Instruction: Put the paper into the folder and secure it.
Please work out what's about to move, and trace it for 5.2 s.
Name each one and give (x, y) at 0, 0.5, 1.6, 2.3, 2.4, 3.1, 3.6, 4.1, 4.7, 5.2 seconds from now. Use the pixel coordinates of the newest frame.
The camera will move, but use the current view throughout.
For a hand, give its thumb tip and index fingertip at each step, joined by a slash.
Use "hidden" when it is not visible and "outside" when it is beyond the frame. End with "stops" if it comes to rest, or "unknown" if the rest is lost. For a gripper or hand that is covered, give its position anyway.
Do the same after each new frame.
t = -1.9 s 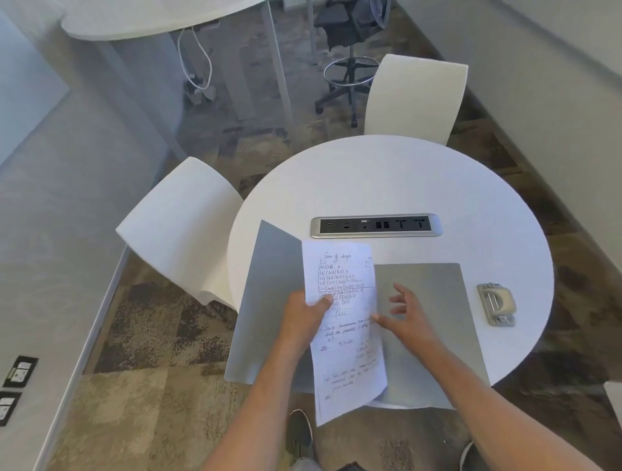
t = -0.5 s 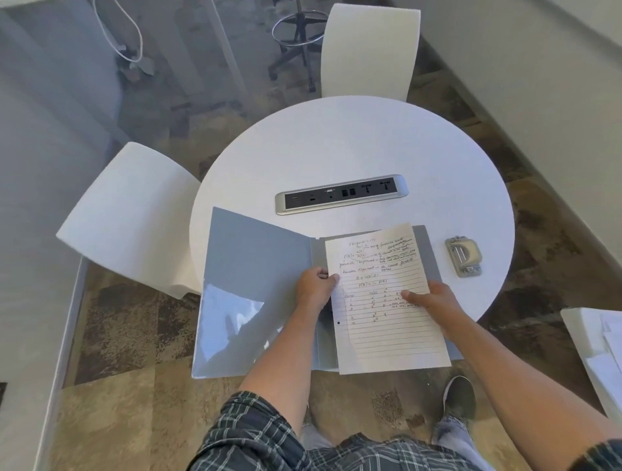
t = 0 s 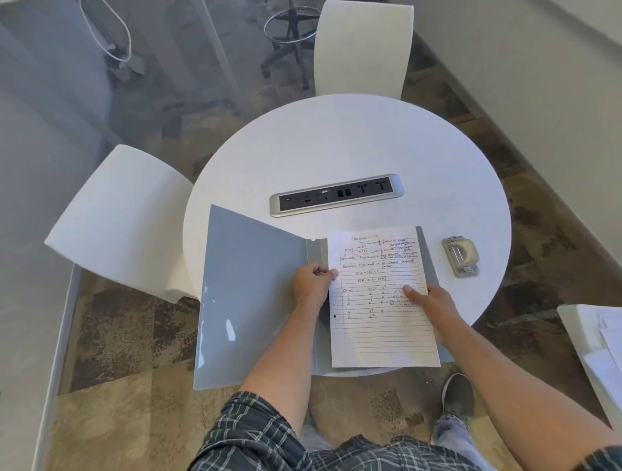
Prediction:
left hand: (335, 273)/(330, 277) (334, 279)/(328, 280) (334, 274)/(328, 280) (336, 278)/(332, 282) (335, 281)/(331, 284) (334, 313)/(330, 312) (339, 319)/(337, 318) (340, 318)/(337, 319) (342, 323)/(341, 320) (348, 319)/(340, 318)
right hand: (403, 288)/(404, 288) (405, 291)/(404, 289) (407, 294)/(406, 294) (398, 307)/(404, 299) (398, 306)/(405, 298) (400, 306)/(406, 297) (409, 304)/(413, 294) (411, 304)/(415, 295) (421, 301)/(427, 293) (420, 303)/(438, 284)

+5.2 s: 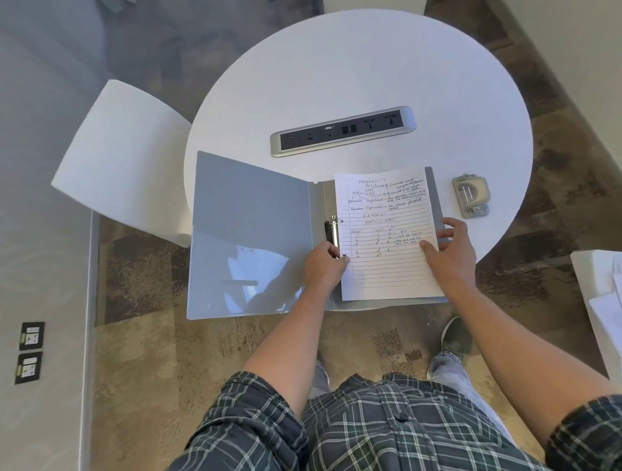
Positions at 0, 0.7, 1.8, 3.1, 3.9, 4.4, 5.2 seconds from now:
handwritten lined paper sheets: (388, 234) (384, 234) (381, 235) (354, 233) (350, 235) (340, 232) (311, 236)
left hand: (348, 258)/(339, 257) (331, 261)/(334, 259) (339, 255)/(329, 266) (351, 215)/(354, 226) (345, 225)/(349, 227) (252, 220)/(257, 231) (237, 235)/(238, 247)
right hand: (421, 243)/(442, 224) (350, 268)/(338, 246) (396, 249)/(428, 237) (358, 239)/(356, 221) (346, 251)/(350, 225) (407, 230)/(406, 239) (347, 222)/(342, 222)

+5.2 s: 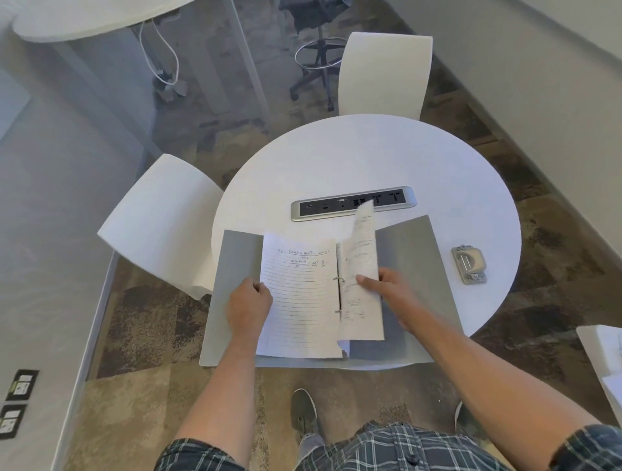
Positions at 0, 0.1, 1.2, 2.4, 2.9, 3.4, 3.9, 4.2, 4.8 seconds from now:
handwritten lined paper sheets: (326, 291) (314, 291) (303, 299) (372, 279) (394, 289) (393, 298) stops
left hand: (258, 287)/(258, 298) (261, 285)/(262, 295) (268, 296)/(267, 290) (372, 272)/(380, 284) (355, 304)/(350, 298) (349, 314)/(348, 315) (344, 311)/(347, 315) (342, 299)/(339, 306) (345, 301)/(343, 300)
right hand: (358, 280)/(355, 280) (333, 284)/(329, 283) (351, 322)/(336, 304) (371, 274)/(367, 267) (418, 281)/(415, 277) (379, 311)/(384, 271) (364, 328)/(347, 297) (366, 327)/(347, 297) (365, 328)/(357, 289)

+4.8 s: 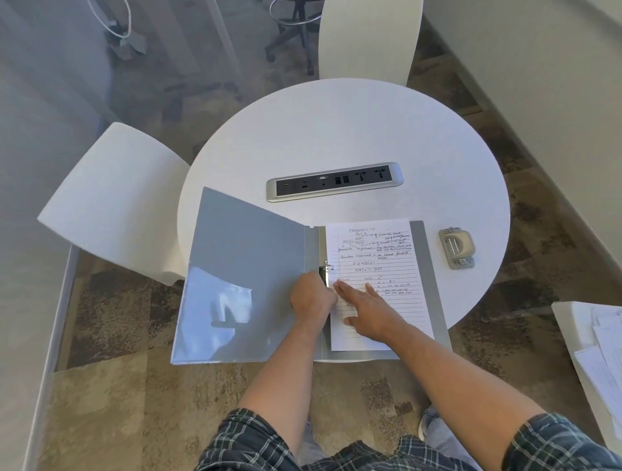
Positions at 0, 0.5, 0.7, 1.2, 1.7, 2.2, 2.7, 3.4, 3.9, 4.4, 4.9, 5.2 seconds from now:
left hand: (326, 291)/(325, 290) (333, 288)/(326, 286) (333, 291)/(333, 285) (334, 310)/(332, 296) (326, 312)/(333, 300) (325, 301)/(328, 300) (328, 303)/(330, 301) (323, 306)/(327, 310) (323, 309)/(327, 316) (325, 306)/(329, 311) stops
right hand: (348, 318)/(340, 277) (347, 321)/(338, 276) (347, 322)/(339, 276) (337, 314)/(338, 274) (350, 272)/(339, 254) (344, 252)/(328, 242) (336, 315)/(340, 285) (332, 319)/(343, 295) (333, 312)/(341, 284) (335, 305)/(339, 278) (338, 307)/(340, 271) (337, 303)/(336, 266)

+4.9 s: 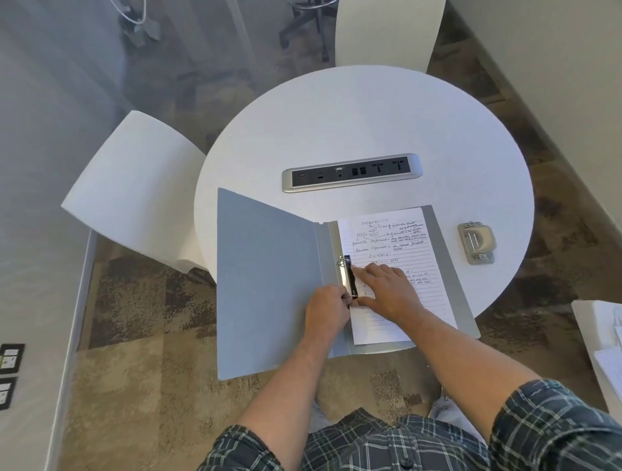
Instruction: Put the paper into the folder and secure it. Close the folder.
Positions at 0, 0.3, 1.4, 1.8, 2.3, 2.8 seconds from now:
handwritten lined paper sheets: (394, 274) (391, 266) (431, 288) hidden hidden hidden
gray ring binder folder: (334, 284) (331, 281) (383, 264) (407, 267) (377, 266) (375, 266)
left hand: (346, 298)/(348, 303) (343, 295)/(346, 302) (393, 259)/(381, 232) (385, 311)/(374, 264) (357, 304)/(345, 258) (362, 304)/(343, 257)
right hand: (353, 300)/(355, 263) (352, 295)/(352, 259) (400, 218)/(367, 225) (459, 250)/(455, 245) (395, 274)/(404, 244) (397, 281)/(405, 253)

